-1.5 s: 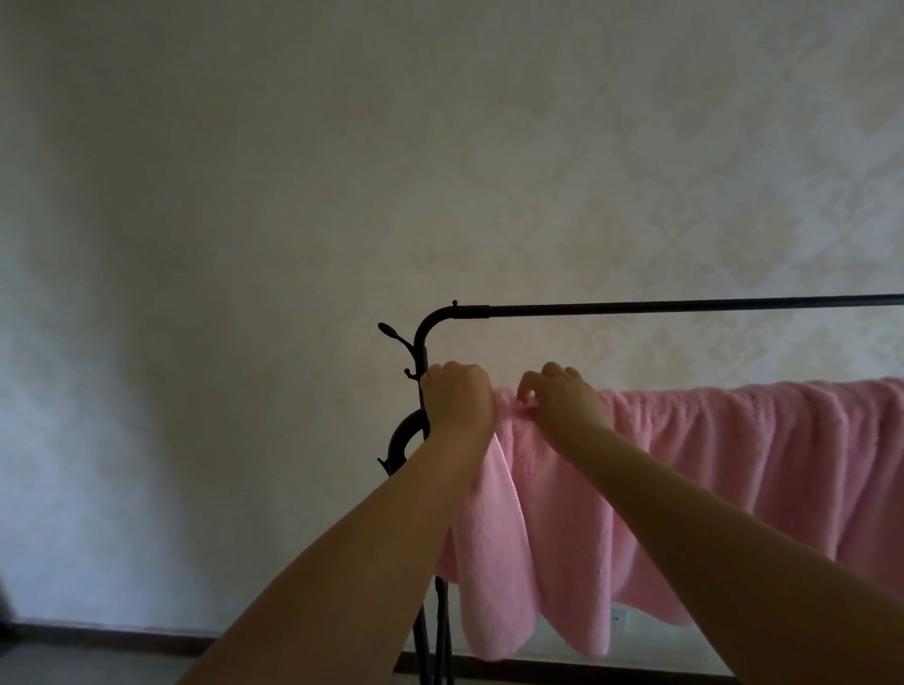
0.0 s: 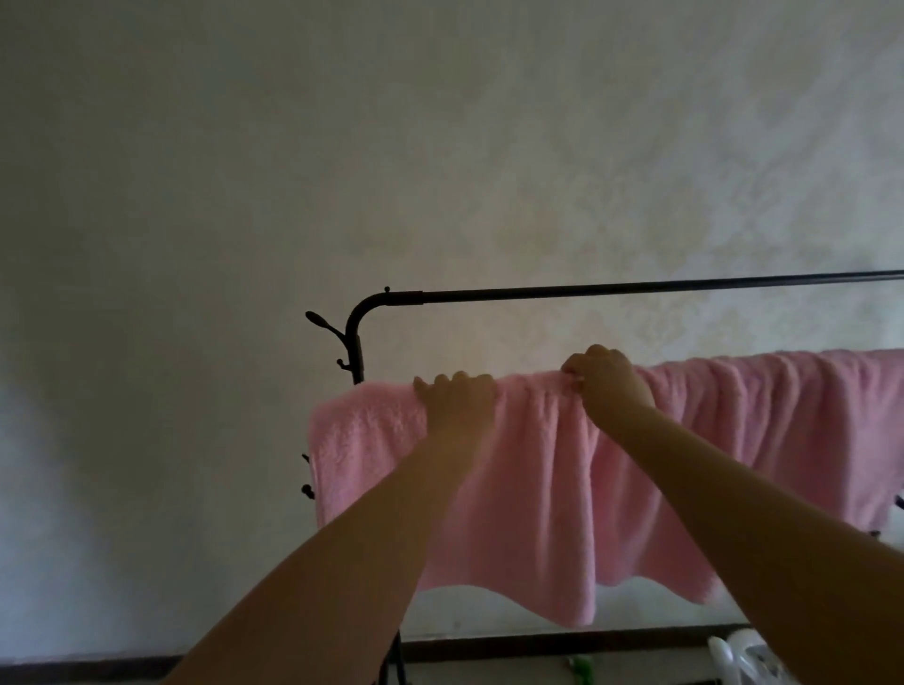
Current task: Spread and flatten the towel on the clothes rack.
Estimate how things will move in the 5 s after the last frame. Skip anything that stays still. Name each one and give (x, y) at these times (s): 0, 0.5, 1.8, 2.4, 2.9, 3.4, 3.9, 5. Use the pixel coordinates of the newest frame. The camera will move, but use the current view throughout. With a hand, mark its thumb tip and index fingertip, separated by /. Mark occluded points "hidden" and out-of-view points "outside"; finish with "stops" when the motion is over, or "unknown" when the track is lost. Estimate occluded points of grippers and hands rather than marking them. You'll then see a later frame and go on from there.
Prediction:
pink towel: (699, 473) (749, 466) (735, 473) (802, 461) (790, 458) (732, 448) (816, 453) (825, 442)
left hand: (475, 396)/(484, 390) (525, 388)/(544, 391) (653, 399)/(647, 371) (760, 379)/(749, 377) (762, 370)/(734, 364) (817, 378)/(786, 352) (873, 382)/(861, 358) outside
right hand: (591, 371)/(568, 364) (645, 363)/(636, 358) (785, 362)/(753, 338) (902, 356)/(868, 349) (860, 353)/(822, 349) (901, 338)/(870, 333) outside outside

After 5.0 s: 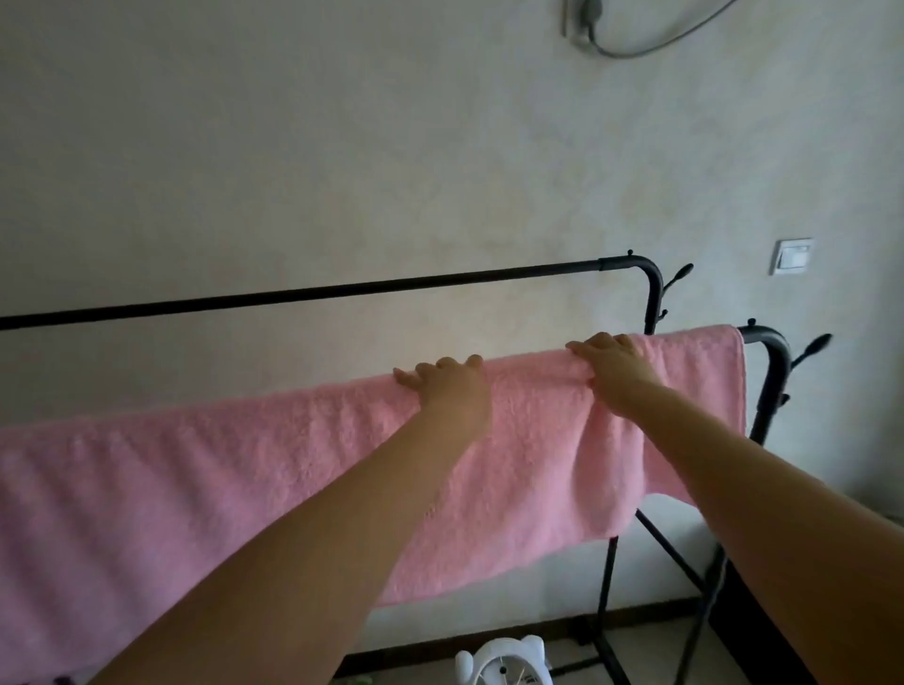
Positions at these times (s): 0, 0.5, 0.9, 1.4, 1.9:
pink towel: (261, 494) (360, 480) (427, 482) (464, 462) (472, 464)
left hand: (473, 403)/(465, 362) (610, 378)/(600, 332) (620, 360)/(603, 348) (663, 353)/(660, 342) (669, 357)/(671, 326)
right hand: (600, 374)/(570, 338) (663, 368)/(639, 321) (696, 349)/(676, 320) (746, 319)/(743, 319) (798, 328)/(776, 329)

